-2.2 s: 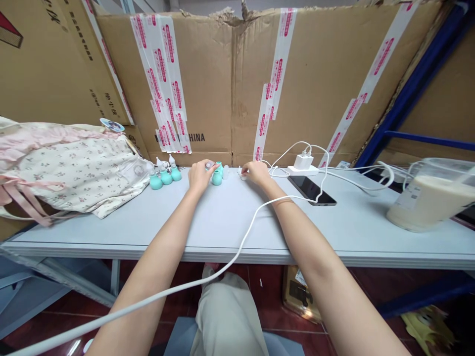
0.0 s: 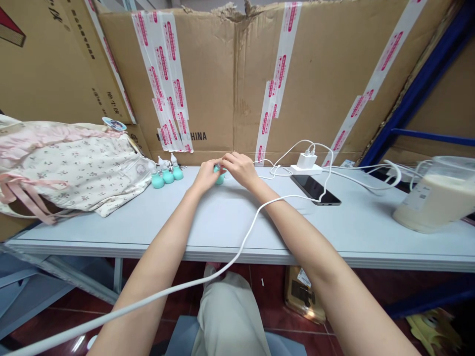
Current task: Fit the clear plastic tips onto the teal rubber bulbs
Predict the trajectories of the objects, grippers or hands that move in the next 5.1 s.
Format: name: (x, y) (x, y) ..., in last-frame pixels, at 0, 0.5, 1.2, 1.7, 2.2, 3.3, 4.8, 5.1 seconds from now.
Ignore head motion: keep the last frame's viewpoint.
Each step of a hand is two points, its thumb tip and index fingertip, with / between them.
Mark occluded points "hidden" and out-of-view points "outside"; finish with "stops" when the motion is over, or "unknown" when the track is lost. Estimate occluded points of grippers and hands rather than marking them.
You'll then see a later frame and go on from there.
teal rubber bulb: (215, 169) (215, 167) (214, 169) (216, 168) (201, 159) (200, 162) (217, 162) (217, 160)
clear plastic tip: (217, 164) (219, 163) hidden hidden (204, 153) (203, 155) (223, 159) (223, 157)
left hand: (223, 169)/(227, 167) (221, 167)/(224, 157) (220, 168)/(224, 163) (221, 168)/(223, 167) (208, 156)/(207, 147) (205, 159)/(206, 153) (221, 163)/(219, 164) (221, 163)/(218, 165)
right hand: (224, 164)/(220, 165) (223, 155)/(222, 158) (222, 164)/(220, 165) (222, 163)/(223, 164) (245, 139)/(240, 140) (237, 174)/(238, 171) (219, 158)/(222, 159) (222, 156)/(222, 157)

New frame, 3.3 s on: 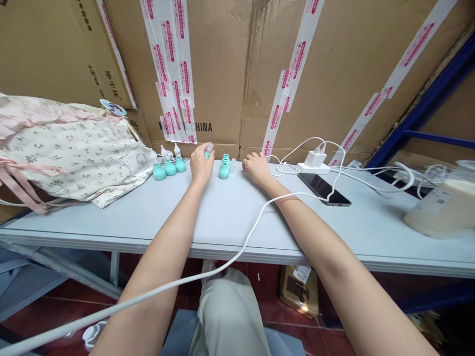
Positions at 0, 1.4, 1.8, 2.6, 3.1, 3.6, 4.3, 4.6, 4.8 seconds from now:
teal rubber bulb: (207, 154) (225, 155) (226, 153) (215, 151) (224, 169) (233, 178) (226, 179) stops
teal rubber bulb: (159, 172) (159, 172) (159, 172) (159, 172) (159, 172) (159, 172) (159, 172) (173, 167) (182, 164)
clear plastic tip: (209, 147) (231, 152) (232, 150) (235, 165) (235, 167) hidden hidden hidden hidden
left hand: (212, 152)/(213, 145) (229, 157)/(226, 157) (229, 156)/(225, 158) (222, 149)/(219, 153) (232, 164)/(225, 167) (233, 166)/(227, 168) (179, 153)/(169, 144) (162, 167)/(148, 159) (160, 170)/(152, 162)
right hand: (243, 169)/(244, 167) (228, 150)/(230, 152) (231, 148)/(230, 150) (234, 171)/(234, 166) (239, 162)/(238, 161) (237, 160)/(237, 162) (224, 174)/(224, 169) (224, 175)/(225, 169) (226, 178)/(226, 170)

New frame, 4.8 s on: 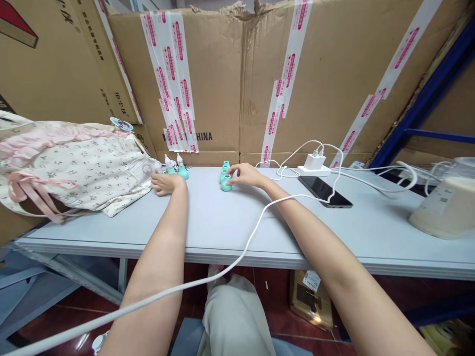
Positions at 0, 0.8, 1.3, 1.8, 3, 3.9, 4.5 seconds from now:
teal rubber bulb: (184, 173) (220, 158) (221, 161) (221, 164) stops
left hand: (164, 179)/(157, 172) (222, 157)/(223, 150) (225, 157)/(222, 154) (233, 160)/(224, 146) (228, 160)/(224, 160) stops
right hand: (227, 184)/(226, 176) (230, 151)/(226, 143) (229, 152)/(230, 151) (231, 150)/(231, 151) (229, 157)/(229, 157) stops

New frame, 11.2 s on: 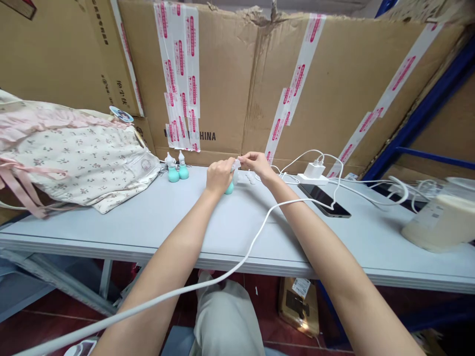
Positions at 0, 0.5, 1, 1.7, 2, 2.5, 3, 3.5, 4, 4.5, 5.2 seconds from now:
teal rubber bulb: (231, 170) (219, 164) (220, 164) (220, 165) (221, 165) (222, 165) (227, 166) (221, 162) (208, 160) (212, 159) (221, 162)
clear plastic tip: (236, 164) (223, 158) (224, 159) (224, 160) (225, 160) (225, 159) (232, 161) (225, 157) (211, 154) (215, 152) (226, 155)
left hand: (234, 166)/(232, 166) (223, 159)/(220, 158) (224, 160)/(220, 159) (224, 161)/(221, 161) (225, 162)/(221, 160) (225, 162)/(222, 160) (231, 164)/(232, 161) (231, 158)/(225, 158) (215, 156)/(210, 152) (218, 157)/(215, 152) (228, 161)/(227, 155)
right hand: (235, 156)/(241, 161) (249, 161)/(250, 161) (247, 174)/(246, 174) (246, 177)/(244, 176) (246, 177)/(245, 176) (247, 177)/(245, 176) (239, 156)/(236, 157) (246, 167)/(245, 164) (246, 176)/(246, 173) (255, 180)/(253, 178) (257, 182)/(258, 176)

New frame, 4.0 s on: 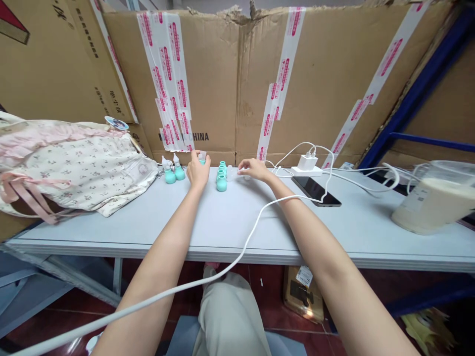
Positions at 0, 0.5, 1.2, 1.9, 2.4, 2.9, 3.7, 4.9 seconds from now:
teal rubber bulb: (201, 161) (204, 160) (212, 162) (221, 163) (223, 167) (222, 165) (223, 164) (206, 160)
clear plastic tip: (203, 155) (207, 153) (217, 155) (228, 161) (229, 163) (229, 160) (229, 160) (211, 155)
left hand: (207, 157)/(202, 153) (210, 157)/(206, 153) (219, 160)/(218, 155) (231, 162)/(231, 161) (229, 166)/(230, 162) (230, 165)/(229, 158) (229, 165)/(229, 158) (211, 161)/(210, 155)
right hand: (239, 174)/(239, 171) (248, 177)/(246, 175) (251, 178)/(251, 173) (231, 156)/(229, 158) (231, 159)/(230, 160) (230, 157)/(229, 158) (230, 155)/(230, 159) (239, 178)/(237, 179)

